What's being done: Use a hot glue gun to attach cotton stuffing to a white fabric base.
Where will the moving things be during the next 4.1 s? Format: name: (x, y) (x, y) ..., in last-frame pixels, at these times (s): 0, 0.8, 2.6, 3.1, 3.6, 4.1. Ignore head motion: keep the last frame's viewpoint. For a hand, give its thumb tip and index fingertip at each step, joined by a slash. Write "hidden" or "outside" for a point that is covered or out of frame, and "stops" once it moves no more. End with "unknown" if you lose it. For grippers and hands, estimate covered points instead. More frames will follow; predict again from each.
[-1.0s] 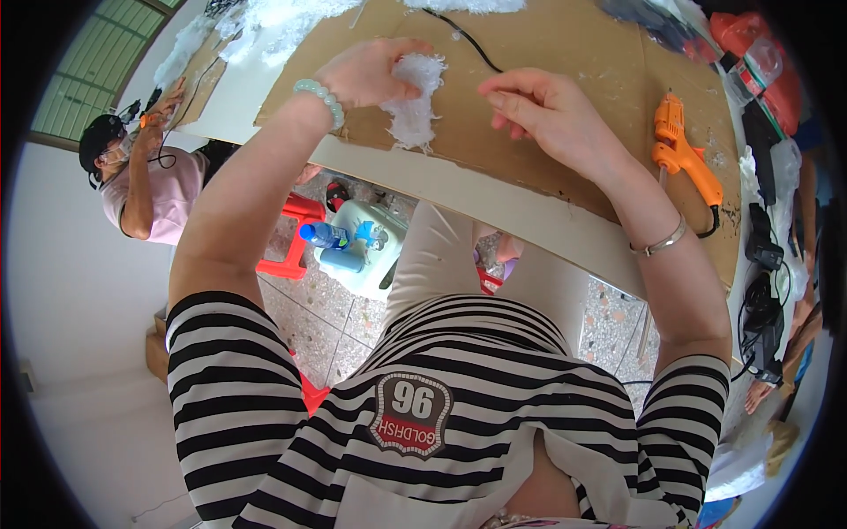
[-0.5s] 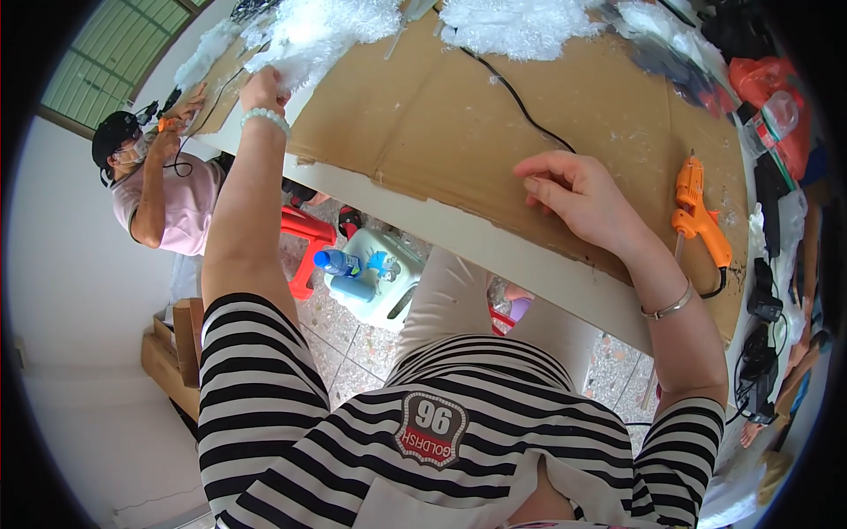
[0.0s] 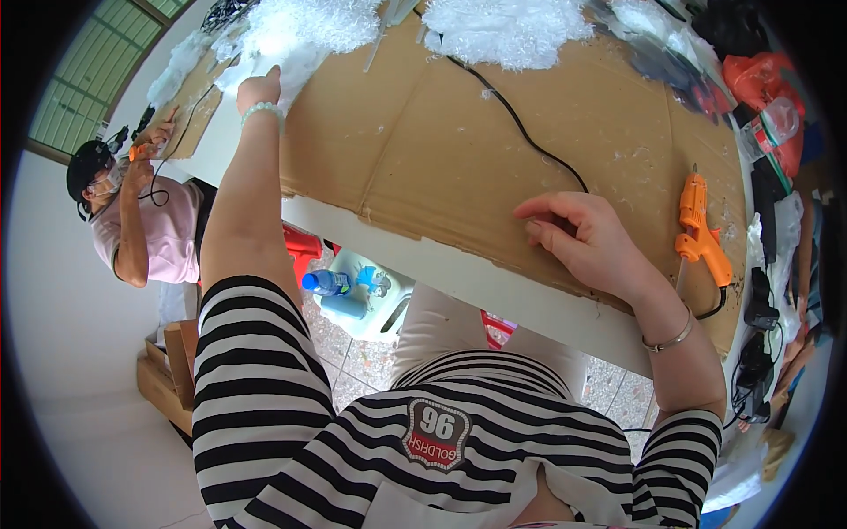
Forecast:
white ribbed fabric piece with frayed edges: hidden hidden (511, 33) (598, 122) (603, 128) (575, 153)
white ribbed fabric piece with frayed edges: hidden hidden (508, 42) (584, 163) (461, 94) hidden
left hand: (273, 73)/(262, 84) (293, 79)/(280, 60) outside (608, 119)/(609, 98) (449, 53)/(462, 19) outside
right hand: (538, 229)/(526, 217) (530, 228)/(518, 218) (535, 182)/(526, 166) (597, 112)/(595, 101) (627, 106)/(614, 116) (585, 144)/(568, 162)

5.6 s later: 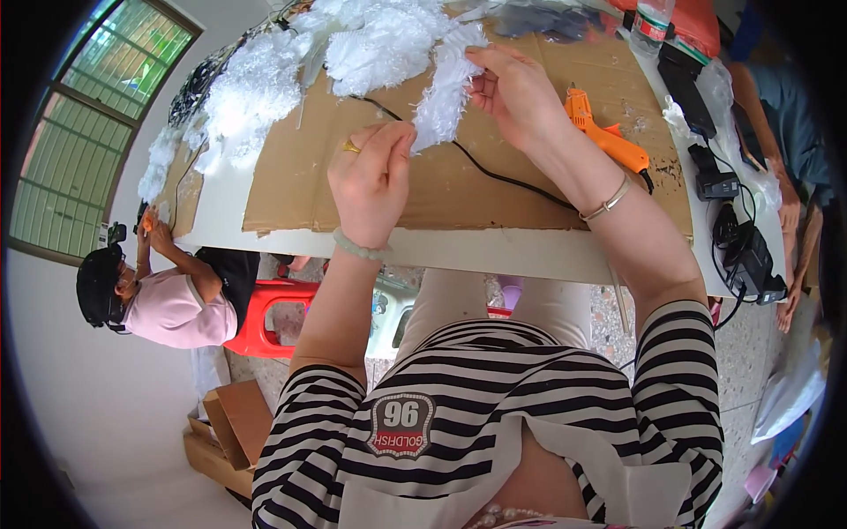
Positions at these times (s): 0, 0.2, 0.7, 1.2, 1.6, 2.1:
white ribbed fabric piece with frayed edges: (446, 90) (448, 94) (442, 93) (469, 116) (470, 113) (478, 104)
left hand: (406, 134)/(406, 121) (400, 121)/(404, 95) (386, 81)/(380, 41) (438, 90)/(444, 68) (437, 77)/(437, 69) (476, 119)/(479, 113)
right hand: (471, 56)/(464, 57) (481, 60)/(475, 57) (492, 35)/(479, 30) (521, 71)/(518, 62) (520, 94)/(511, 90) (499, 97)/(506, 92)

